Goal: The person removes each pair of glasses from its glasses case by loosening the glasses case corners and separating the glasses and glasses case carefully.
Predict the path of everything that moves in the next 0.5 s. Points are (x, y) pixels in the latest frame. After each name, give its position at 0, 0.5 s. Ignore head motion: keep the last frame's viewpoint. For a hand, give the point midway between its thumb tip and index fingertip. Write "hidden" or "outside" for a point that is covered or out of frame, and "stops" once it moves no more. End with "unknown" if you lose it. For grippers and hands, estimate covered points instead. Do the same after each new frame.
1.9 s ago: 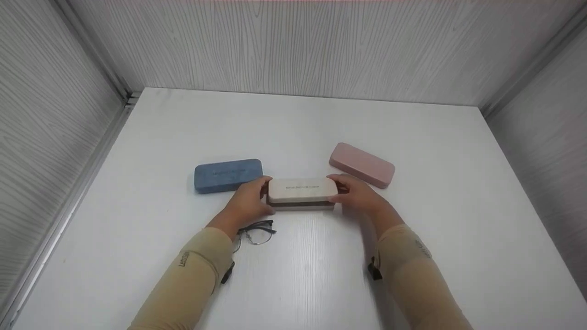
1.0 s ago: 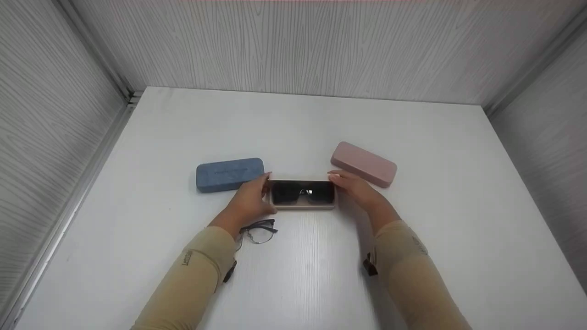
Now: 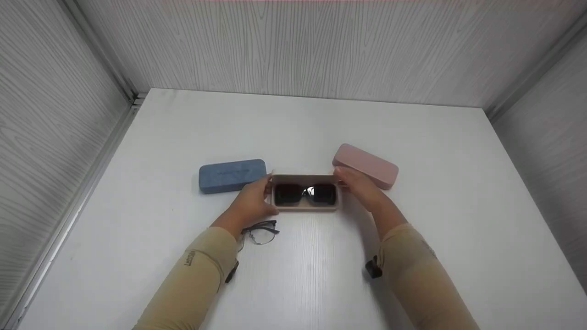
right hand: (331, 166) (340, 159)

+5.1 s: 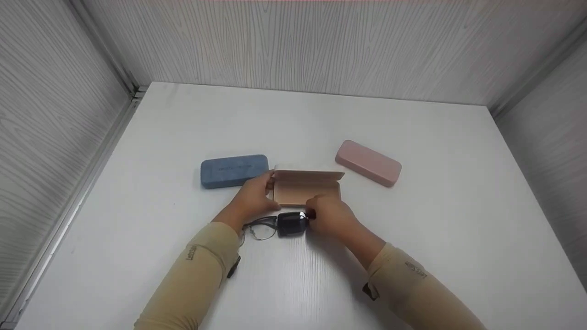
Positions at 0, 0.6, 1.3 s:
right hand: (310, 215) (308, 212) (321, 172)

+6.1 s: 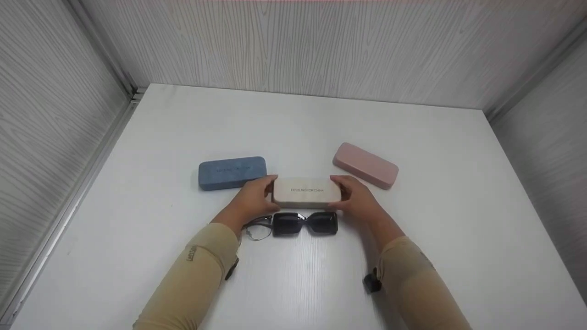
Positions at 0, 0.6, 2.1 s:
cream glasses case: (307, 192) (309, 191) (316, 176)
left hand: (274, 187) (278, 190) (284, 171)
right hand: (325, 186) (328, 183) (336, 173)

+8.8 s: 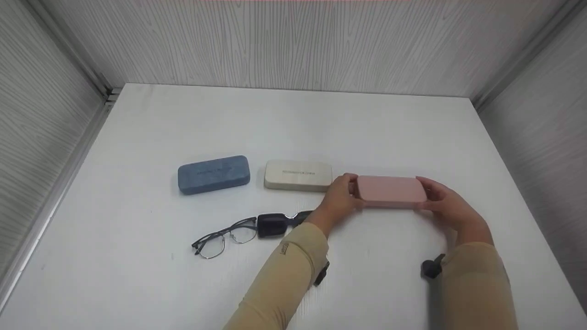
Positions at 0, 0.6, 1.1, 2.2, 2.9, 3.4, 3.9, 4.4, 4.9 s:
pink glasses case: (392, 192) (389, 187) (381, 185) (367, 208) stops
left hand: (358, 186) (355, 179) (342, 178) (330, 201) stops

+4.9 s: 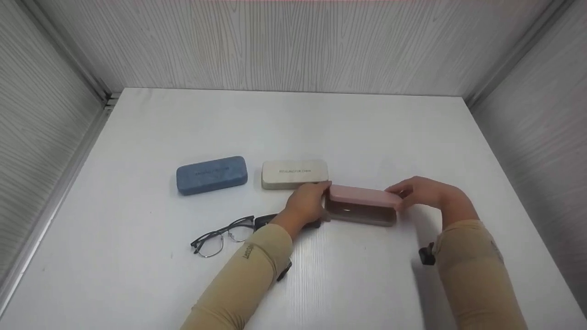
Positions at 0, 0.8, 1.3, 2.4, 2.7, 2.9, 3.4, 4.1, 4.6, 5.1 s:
yellow-lensed glasses: (361, 212) (361, 212) (361, 212) (361, 212) (361, 212) (361, 205) (362, 204) (362, 202) (361, 202) (350, 223)
right hand: (386, 196) (386, 182) (384, 179) (367, 187) (358, 194) (360, 196) (362, 197) (364, 196) (362, 197) (351, 216)

